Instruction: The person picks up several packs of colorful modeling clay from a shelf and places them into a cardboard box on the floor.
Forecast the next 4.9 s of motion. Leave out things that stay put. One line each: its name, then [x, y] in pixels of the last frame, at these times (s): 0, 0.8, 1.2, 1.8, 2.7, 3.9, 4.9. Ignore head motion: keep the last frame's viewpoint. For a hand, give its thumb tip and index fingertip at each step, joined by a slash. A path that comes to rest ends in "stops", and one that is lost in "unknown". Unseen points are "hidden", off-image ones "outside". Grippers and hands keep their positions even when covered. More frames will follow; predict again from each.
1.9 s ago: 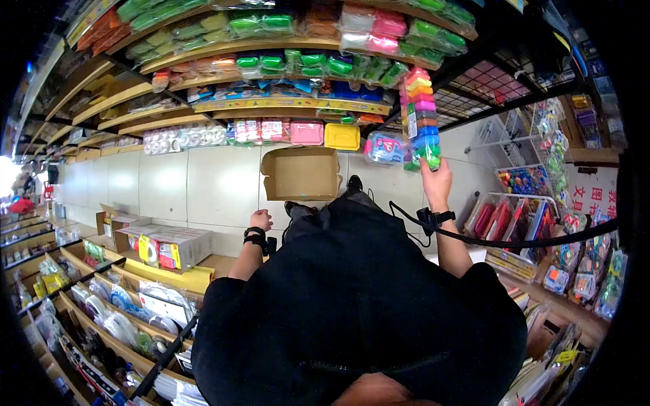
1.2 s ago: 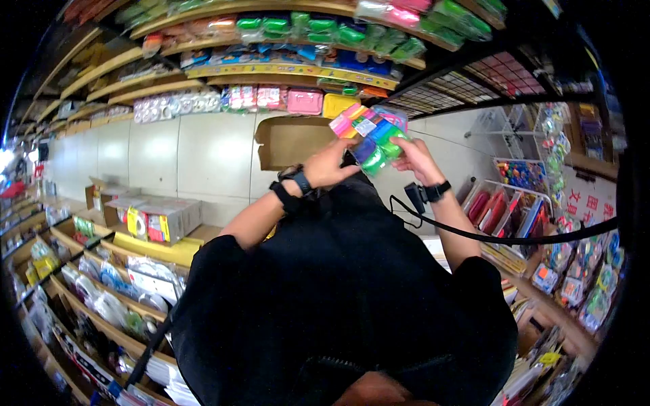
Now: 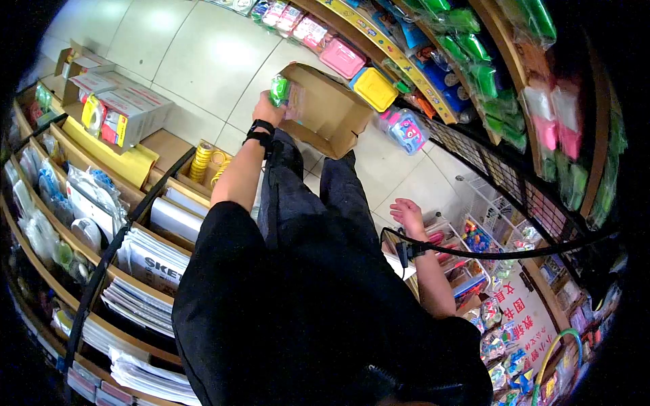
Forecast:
multicolor modeling clay pack: hidden hidden [509, 126] [495, 136] [424, 212] [308, 104] [302, 105]
left hand: [283, 104]/[269, 91] [246, 124]/[228, 122] [231, 157]/[226, 156] [254, 129]/[248, 123] [405, 187]/[431, 137] [302, 107]/[284, 105] [247, 180]/[247, 177]
right hand: [399, 198]/[395, 197] [495, 157]/[501, 156] [516, 123]/[529, 134] [506, 154]/[515, 156] [453, 273]/[464, 253] [431, 217]/[432, 207] [507, 106]/[513, 115]

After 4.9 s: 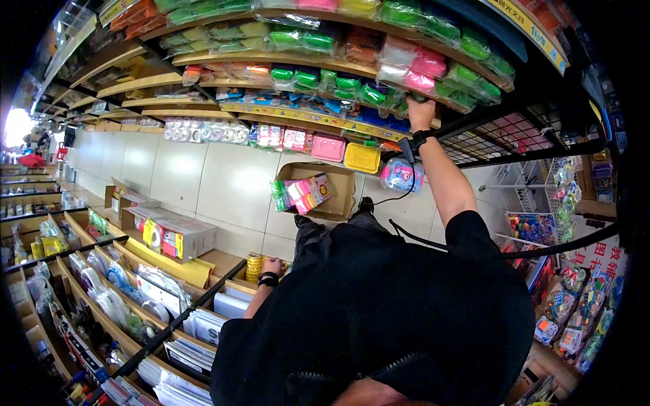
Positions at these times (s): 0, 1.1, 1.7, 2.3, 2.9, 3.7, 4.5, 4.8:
multicolor modeling clay pack: [417, 98] [432, 162] [357, 201] [311, 196] [322, 189] stops
left hand: [279, 255]/[280, 254] [282, 216]/[280, 212] [305, 210]/[312, 182] [296, 198]/[293, 191] [327, 195]/[312, 190] [271, 227]/[272, 226] [270, 239]/[270, 241] [258, 254]/[258, 255]
right hand: [409, 95]/[423, 95] [449, 204]/[452, 195] [411, 208]/[402, 190] [411, 194]/[410, 190] [432, 222]/[431, 218] [399, 152]/[400, 160] [385, 101]/[406, 102] [384, 83]/[406, 87]

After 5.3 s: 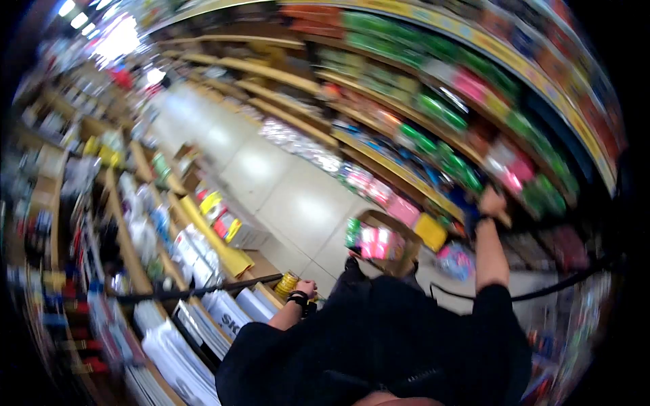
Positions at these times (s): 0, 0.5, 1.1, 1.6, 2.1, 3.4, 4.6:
multicolor modeling clay pack: [369, 242] [369, 242] [369, 242] [369, 242] [369, 242] [366, 233] [370, 259]
multicolor modeling clay pack: [387, 245] [387, 245] [387, 245] [387, 245] [387, 245] [378, 239] [379, 264]
multicolor modeling clay pack: [490, 208] [493, 237] [409, 261] [377, 246] [352, 216] [323, 252] [318, 255]
left hand: [314, 280]/[317, 281] [334, 249]/[334, 247] [375, 209]/[380, 232] [346, 237]/[348, 232] [327, 216]/[325, 206] [309, 267]/[294, 256] [307, 271]/[294, 259]
right hand: [489, 180]/[491, 185] [496, 270]/[497, 270] [444, 291]/[447, 272] [430, 281]/[435, 258] [438, 281]/[440, 272] [364, 227]/[378, 220] [377, 246]/[379, 245]

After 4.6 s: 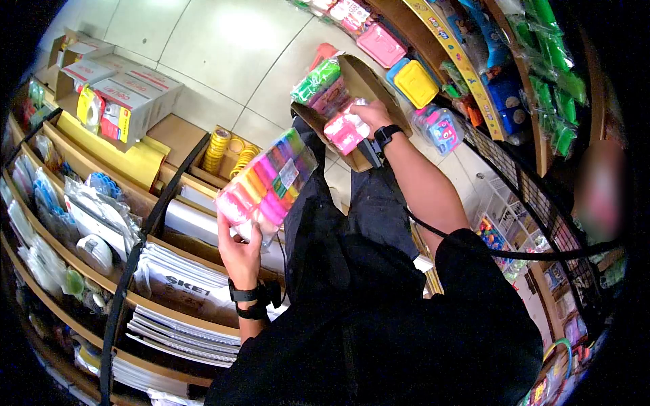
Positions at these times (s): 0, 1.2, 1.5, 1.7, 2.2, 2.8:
multicolor modeling clay pack: [339, 126] [333, 108] stops
multicolor modeling clay pack: [267, 184] [277, 183] [279, 156] [283, 134] [288, 129] [252, 186]
left hand: [254, 222]/[224, 201] [265, 221]/[234, 202] [271, 171]/[249, 157] [284, 144]/[259, 134] [300, 124]/[270, 125] [254, 220]/[223, 192]
right hand: [351, 107]/[354, 104] [404, 95]/[405, 93] [374, 80]/[376, 75] [348, 67]/[346, 74] [331, 76]/[334, 86] [392, 104]/[387, 100]

